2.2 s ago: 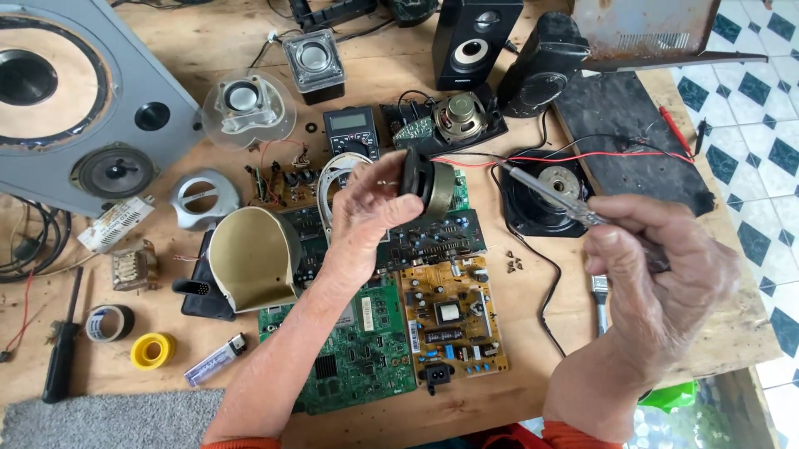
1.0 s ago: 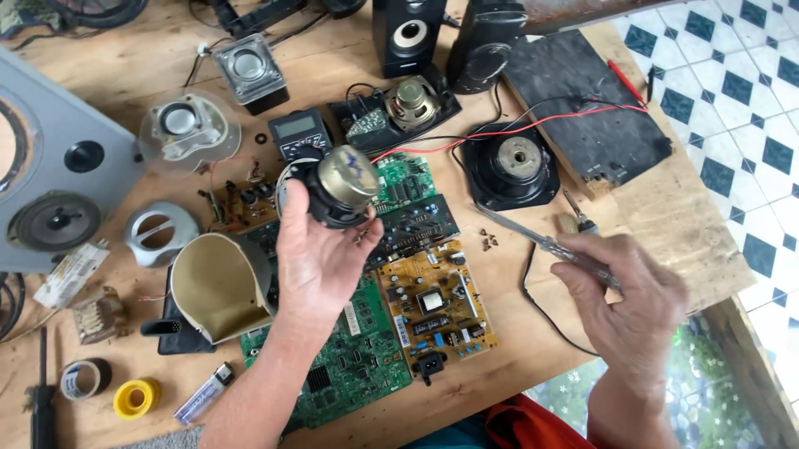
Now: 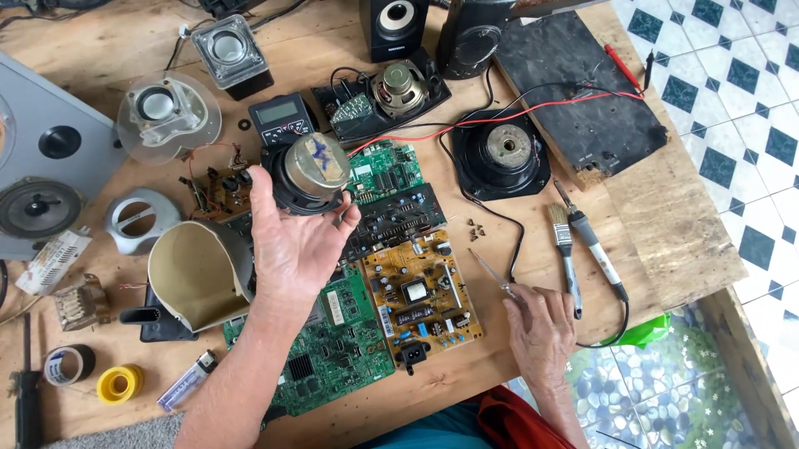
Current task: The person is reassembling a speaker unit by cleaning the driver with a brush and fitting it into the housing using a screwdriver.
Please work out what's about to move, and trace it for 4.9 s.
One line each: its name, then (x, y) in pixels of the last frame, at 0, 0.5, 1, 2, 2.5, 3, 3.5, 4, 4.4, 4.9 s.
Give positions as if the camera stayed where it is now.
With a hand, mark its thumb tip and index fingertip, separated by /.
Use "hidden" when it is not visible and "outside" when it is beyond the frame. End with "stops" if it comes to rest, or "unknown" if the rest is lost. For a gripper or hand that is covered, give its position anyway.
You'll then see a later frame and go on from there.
small speaker driver with blue-marked metal magnet: (311, 171) (299, 183) (317, 206) (352, 210) (343, 206) (336, 200) (330, 196) (341, 205) (331, 187) (333, 191)
clear-handled tester screwdriver: (506, 287) (448, 318) stops
paintbrush with gray handle: (567, 258) (567, 258) (564, 261) (339, 197) (324, 169) (344, 150) (345, 182) (320, 175) (363, 162) (280, 187)
left hand: (255, 169)/(317, 161) (243, 176)/(309, 154) (249, 174)/(342, 166) (294, 175)/(355, 162) (283, 177)/(349, 159) (275, 174)/(344, 163) (268, 171)/(331, 162) (281, 178)/(335, 158) (264, 172)/(329, 154) (276, 181)/(332, 168)
right hand: (507, 297)/(513, 287) (562, 291)/(580, 272) (584, 291)/(593, 275) (430, 198)/(417, 178) (405, 175)/(391, 157) (436, 151)/(423, 136) (445, 169)/(430, 158) (398, 175)/(381, 161) (446, 149)/(440, 136) (359, 178)/(370, 164)

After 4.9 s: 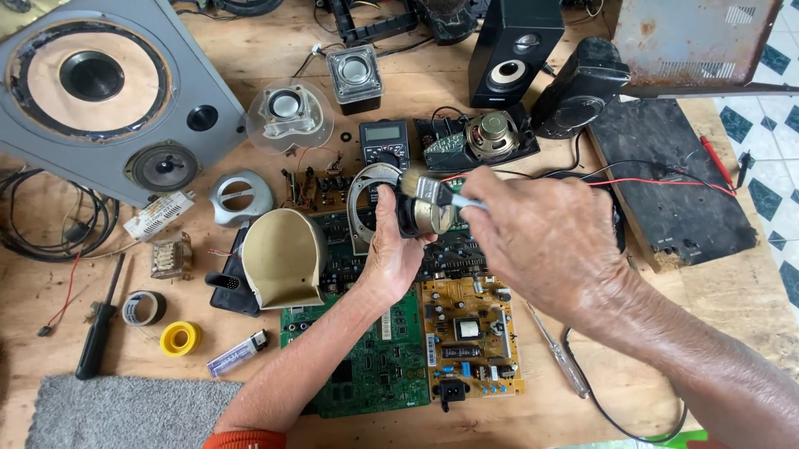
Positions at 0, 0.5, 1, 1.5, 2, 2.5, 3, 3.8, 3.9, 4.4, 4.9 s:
small speaker driver with blue-marked metal magnet: (424, 212) (418, 196) (418, 204) (426, 215) (434, 232) (444, 242) (438, 231) (434, 211) (430, 211) (436, 221) (448, 243)
paintbrush with gray handle: (452, 200) (441, 241) (518, 209) (510, 242) (571, 194) (545, 194) (554, 235) (473, 251) (485, 250) (544, 234) (657, 232)
left hand: (381, 191)/(427, 192) (370, 182)/(427, 173) (372, 180)/(430, 187) (393, 180)/(448, 190) (413, 189)/(467, 211) (430, 198)/(464, 206) (411, 189)/(456, 203) (391, 187)/(445, 194) (387, 185)/(444, 189) (410, 187)/(469, 208) (416, 191)/(480, 225)
right hand: (468, 206)/(483, 196) (466, 247)/(479, 256) (529, 215)/(547, 215) (523, 250)/(522, 233) (596, 201)/(588, 185) (567, 204)/(561, 189) (575, 235)/(578, 227) (490, 255)/(499, 246) (495, 250)/(505, 240) (558, 237)/(564, 234) (669, 252)/(685, 227)

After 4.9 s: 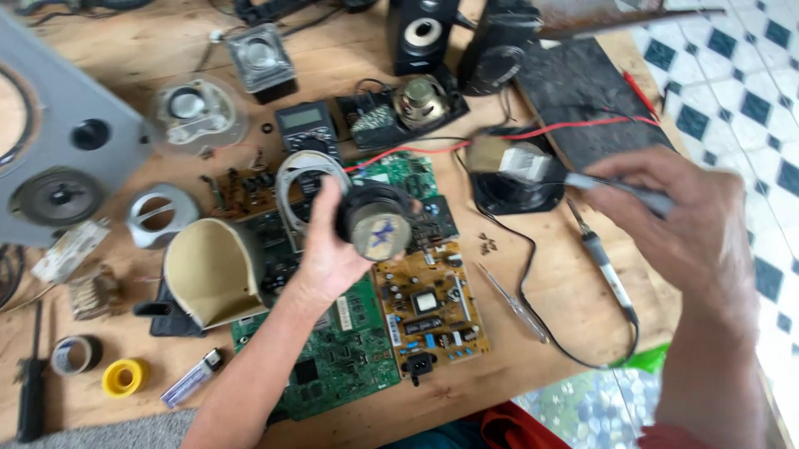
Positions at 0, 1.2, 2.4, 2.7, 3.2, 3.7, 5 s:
small speaker driver with blue-marked metal magnet: (377, 224) (326, 198) (318, 196) (318, 194) (316, 206) (334, 228) (344, 229)
clear-handled tester screwdriver: (514, 303) (514, 303) (526, 197) (505, 171) (517, 186) (488, 186) (445, 217)
paintbrush with gray handle: (568, 177) (591, 264) stops
left hand: (331, 177)/(408, 199) (277, 171)/(351, 171) (265, 168)/(353, 168) (265, 166)/(342, 165) (271, 163)/(343, 177) (291, 179)/(353, 189) (300, 180)/(347, 189)
right hand: (587, 193)/(598, 166) (558, 290)/(567, 283) (565, 239)/(560, 204) (544, 194)/(543, 161) (589, 170)/(568, 173) (532, 169)/(519, 167) (444, 234)/(453, 212)

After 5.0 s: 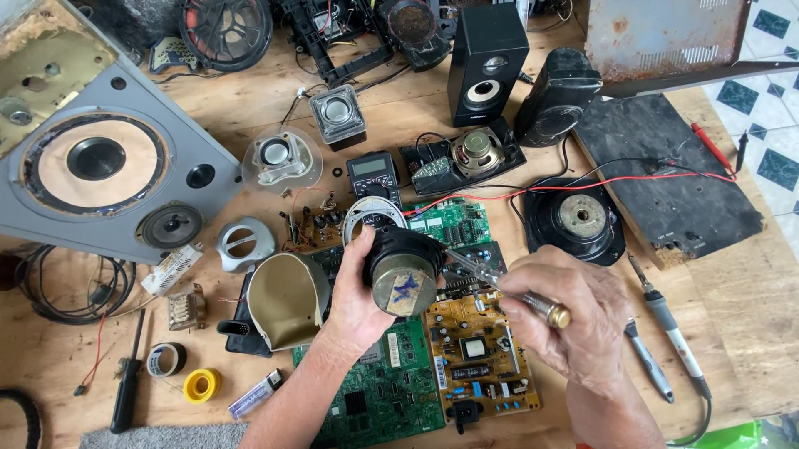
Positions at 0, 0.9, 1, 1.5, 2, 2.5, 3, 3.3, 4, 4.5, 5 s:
small speaker driver with blue-marked metal magnet: (403, 274) (387, 267) (387, 268) (395, 276) (402, 278) (421, 291) (425, 290) (423, 283) (413, 268) (387, 246) (400, 268)
clear-handled tester screwdriver: (502, 281) (501, 251) (500, 252) (503, 250) (540, 248) (506, 260) (503, 263) (475, 273) (446, 260) (446, 267) (436, 269)
left hand: (370, 228)/(408, 237) (345, 226)/(407, 234) (344, 227)/(400, 231) (355, 237)/(410, 241) (360, 234)/(420, 248) (393, 243)/(450, 264) (398, 250)/(446, 260) (379, 246)/(432, 246) (377, 248)/(425, 230) (373, 257)/(372, 202) (367, 247)/(413, 218)
right hand: (500, 296)/(510, 276) (525, 238)/(520, 248) (521, 243)/(520, 250) (553, 216)/(521, 245) (552, 247)/(566, 242) (520, 257)/(529, 251) (509, 267)/(524, 258) (464, 301)/(475, 273) (452, 273)/(461, 255) (458, 276)/(456, 273) (443, 272)/(441, 278)

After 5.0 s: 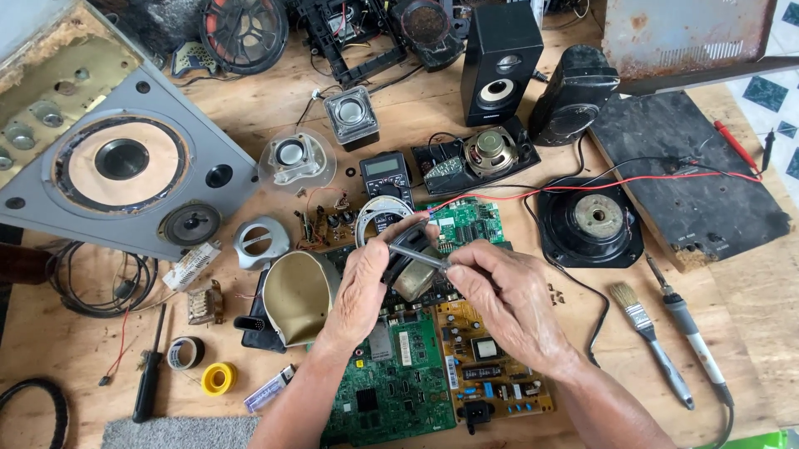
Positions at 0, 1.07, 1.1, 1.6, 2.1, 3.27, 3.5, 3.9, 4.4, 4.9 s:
small speaker driver with blue-marked metal magnet: (411, 264) (407, 272) (408, 272) (411, 291) (418, 316) (403, 308) (403, 309) (393, 289) (387, 259) (382, 248)
clear-handled tester screwdriver: (447, 266) (489, 281) (489, 280) (496, 275) (497, 286) (487, 286) (485, 286) (480, 275) (477, 262) (480, 253)
left hand: (379, 243)/(424, 216) (385, 269)/(418, 224) (388, 270)/(419, 224) (417, 283)/(431, 243) (427, 281)/(460, 284) (404, 257)/(456, 287) (404, 256)/(454, 291) (384, 229)/(445, 276) (374, 212)/(425, 232) (350, 216)/(408, 214)
right hand: (453, 268)/(451, 275) (490, 287)/(494, 267) (490, 285)/(494, 266) (505, 280)/(498, 256) (506, 288)/(494, 270) (496, 284)/(489, 272) (496, 288)/(488, 276) (485, 281)/(483, 258) (480, 268)/(480, 250) (482, 259)/(486, 245)

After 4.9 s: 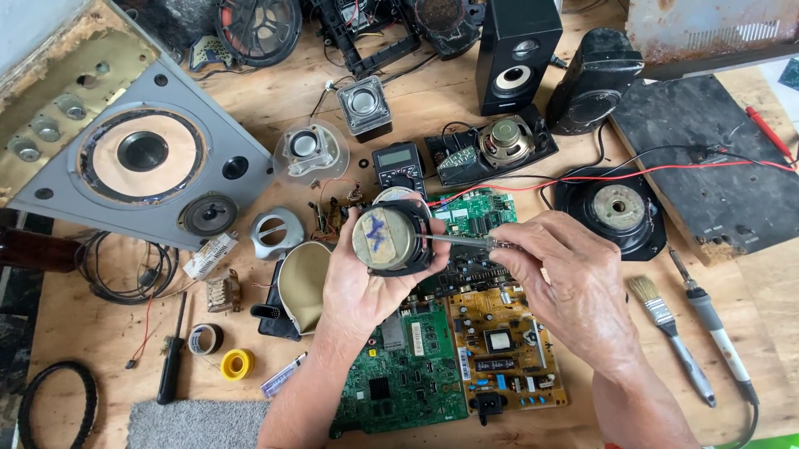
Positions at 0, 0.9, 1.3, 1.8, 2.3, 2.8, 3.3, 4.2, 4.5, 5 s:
small speaker driver with blue-marked metal magnet: (391, 238) (352, 227) (346, 227) (350, 220) (361, 201) (363, 206) (366, 205) stops
clear-handled tester screwdriver: (489, 243) (429, 263) (420, 268) (425, 256) (437, 248) (439, 260) (441, 259) (447, 263) stops
left hand: (359, 206)/(417, 204) (322, 210)/(377, 204) (326, 210)/(360, 199) (302, 219)/(368, 197) (329, 217)/(368, 179) (353, 233)/(360, 183) (368, 235)/(354, 183) (410, 240)/(339, 195) (414, 241)/(341, 197) (385, 245)/(338, 196)
right hand: (491, 249)/(495, 235) (429, 276)/(435, 251) (423, 279)/(422, 255) (435, 264)/(415, 264) (448, 258)/(425, 258) (444, 265)/(431, 251) (454, 267)/(432, 259) (448, 270)/(437, 254) (444, 269)/(437, 253) (448, 265)/(442, 246)

